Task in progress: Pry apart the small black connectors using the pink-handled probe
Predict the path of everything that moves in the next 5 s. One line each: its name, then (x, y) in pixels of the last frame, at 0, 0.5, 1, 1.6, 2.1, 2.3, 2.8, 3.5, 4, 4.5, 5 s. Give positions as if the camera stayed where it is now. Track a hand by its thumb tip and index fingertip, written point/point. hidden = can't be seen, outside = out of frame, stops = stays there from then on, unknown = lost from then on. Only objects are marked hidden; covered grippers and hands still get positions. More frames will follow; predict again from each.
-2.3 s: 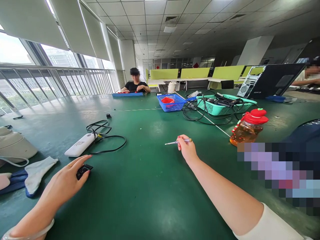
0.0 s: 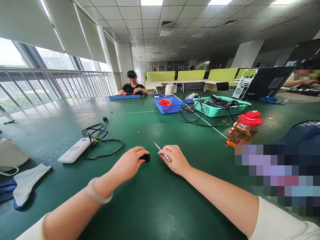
pink-handled probe: (163, 153) (170, 165) (166, 170) (166, 171) (172, 157) (171, 162) (170, 164) (169, 167) (168, 166) (174, 152) (173, 156)
black connector housing: (145, 158) (156, 152) (156, 153) (156, 152) (157, 152) (156, 152) (156, 150) (157, 152) stops
left hand: (143, 159)/(149, 155) (157, 155)/(160, 144) (157, 155)/(158, 146) (158, 155)/(159, 148) (158, 155)/(159, 147) (158, 155)/(159, 147) (158, 155)/(159, 148) (157, 155)/(159, 148) (157, 155)/(159, 147) stops
right hand: (161, 154)/(158, 155) (163, 164)/(167, 165) (158, 172)/(164, 173) (160, 170)/(164, 173) (168, 153)/(168, 161) (165, 159)/(167, 165) (164, 162)/(167, 167) (163, 166)/(166, 169) (162, 163)/(166, 167) (168, 151)/(171, 155) (166, 152)/(169, 159)

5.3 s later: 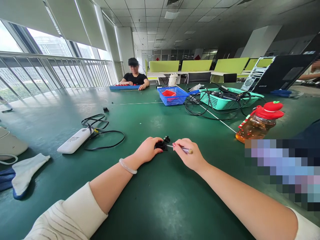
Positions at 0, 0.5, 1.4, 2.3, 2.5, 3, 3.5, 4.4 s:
pink-handled probe: (180, 149) (178, 152) (180, 147) (179, 141) (179, 141) (180, 142) (177, 144) (173, 149)
small black connector insert: (167, 139) (167, 139) (167, 139) (167, 139) (167, 139) (167, 139) (166, 140) (161, 145)
left hand: (162, 150)/(163, 141) (162, 152)/(163, 141) (163, 152)/(165, 142) (158, 141)/(158, 142) (164, 148)/(164, 141) (157, 145)/(157, 136) (162, 146)/(160, 137) (161, 146)/(161, 139)
right hand: (173, 144)/(175, 153) (172, 148)/(174, 157) (174, 143)/(175, 152) (175, 143)/(173, 141) (175, 142)/(173, 142) (176, 142)/(174, 143) (173, 145)/(171, 145) (170, 151)/(165, 151)

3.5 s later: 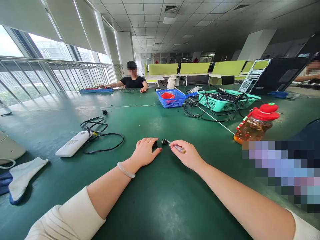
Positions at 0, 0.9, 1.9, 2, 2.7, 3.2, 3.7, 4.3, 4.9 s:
black connector housing: (155, 145) (155, 148) (148, 172) (138, 182) (75, 169) stops
small black connector insert: (165, 142) (160, 148) (153, 171) (144, 180) (74, 160) hidden hidden hidden hidden
left hand: (161, 148)/(159, 140) (160, 149)/(160, 141) (155, 174)/(158, 168) (144, 182)/(148, 176) (75, 161)/(75, 157) (66, 160)/(70, 158) (67, 165)/(76, 160) (75, 168)/(78, 162) (69, 165)/(70, 159)
right hand: (172, 147)/(170, 147) (168, 154)/(164, 153) (178, 142)/(174, 145) (177, 142)/(173, 145) stops

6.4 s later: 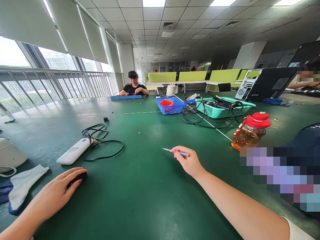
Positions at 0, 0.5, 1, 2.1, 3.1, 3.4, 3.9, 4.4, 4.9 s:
pink-handled probe: (177, 152) (176, 153) (178, 154) (173, 172) (172, 169) (173, 162) (178, 151) (180, 153) (178, 152)
black connector housing: (80, 177) (89, 174) (160, 157) stops
small black connector insert: hidden hidden hidden hidden hidden hidden (163, 148) (164, 149) (172, 146)
left hand: (81, 179)/(86, 170) (88, 178)/(94, 170) (159, 160)/(164, 156) (161, 159)/(163, 148) stops
right hand: (175, 151)/(171, 154) (173, 152)/(170, 154) (175, 152)/(172, 156) (163, 172)/(168, 174) (165, 165)/(169, 170) (167, 159)/(169, 164) (171, 149)/(174, 155) (176, 146)/(178, 156) (173, 150)/(174, 154)

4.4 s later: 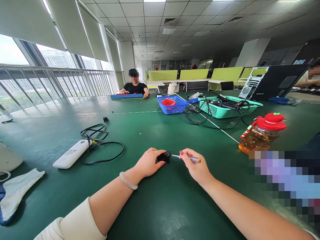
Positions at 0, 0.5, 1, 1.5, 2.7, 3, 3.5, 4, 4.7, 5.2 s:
pink-handled probe: (186, 158) (183, 157) (180, 165) (181, 165) (181, 163) (198, 152) (195, 150) (193, 152) (185, 158) (182, 162)
small black connector insert: (168, 154) (177, 151) (177, 151) (177, 151) (177, 151) (177, 151) (178, 151) (176, 152) (167, 155) (166, 158)
left hand: (164, 162)/(168, 153) (165, 163)/(167, 153) (165, 163)/(167, 154) (166, 165)/(167, 152) (166, 161)/(168, 151) (158, 153)/(163, 147) (156, 154)/(160, 152) (165, 162)/(169, 156) (162, 160)/(166, 149) (166, 163)/(167, 155)
right hand: (181, 150)/(183, 161) (178, 154)/(179, 159) (172, 161)/(175, 168) (174, 161)/(176, 170) (176, 159)/(176, 167) (194, 144)/(191, 154) (192, 141)/(191, 152) (190, 143)/(190, 155) (180, 155)/(180, 163) (179, 160)/(176, 166)

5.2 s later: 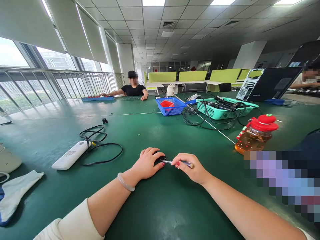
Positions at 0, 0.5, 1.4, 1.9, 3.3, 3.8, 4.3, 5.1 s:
pink-handled probe: (178, 163) (183, 154) (182, 154) (182, 154) (182, 152) (177, 157) (184, 164) (182, 165)
black connector housing: (159, 160) (160, 161) (92, 176) (81, 182) (80, 178) stops
left hand: (164, 164)/(165, 156) (165, 167)/(167, 158) (98, 180)/(100, 174) (87, 184)/(90, 174) (72, 176)/(81, 168) stops
right hand: (175, 161)/(173, 167) (184, 148)/(179, 157) (183, 149)/(177, 156) (182, 149)/(177, 156) (177, 158)/(174, 156) (174, 157)/(170, 158) (175, 159)/(181, 169) (174, 160)/(179, 170)

